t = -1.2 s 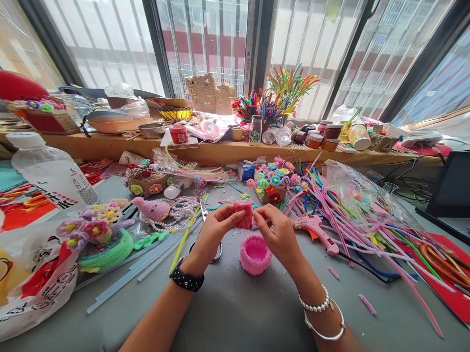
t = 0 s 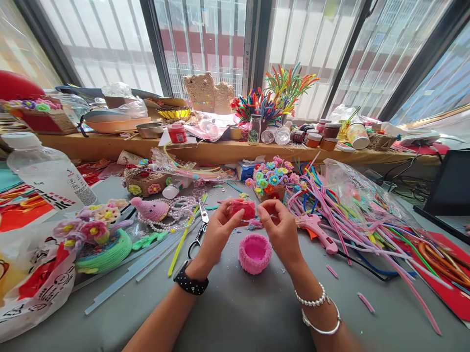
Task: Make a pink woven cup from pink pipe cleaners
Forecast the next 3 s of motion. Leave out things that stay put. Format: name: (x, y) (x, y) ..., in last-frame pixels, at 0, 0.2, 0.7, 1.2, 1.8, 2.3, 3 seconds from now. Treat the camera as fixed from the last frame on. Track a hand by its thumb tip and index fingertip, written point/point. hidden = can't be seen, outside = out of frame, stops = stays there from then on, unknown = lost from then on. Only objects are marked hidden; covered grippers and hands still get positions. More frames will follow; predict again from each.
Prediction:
left hand: (245, 211)/(246, 202) (248, 214)/(246, 207) (249, 215)/(247, 213) (244, 209)/(239, 208) (240, 209)/(232, 204) (242, 214)/(235, 210) (243, 211)/(247, 208)
right hand: (261, 207)/(259, 210) (254, 213)/(256, 212) (266, 203)/(267, 213) (255, 212)/(251, 207) (251, 214)/(250, 221) (253, 213)/(246, 217) (258, 208)/(252, 223)

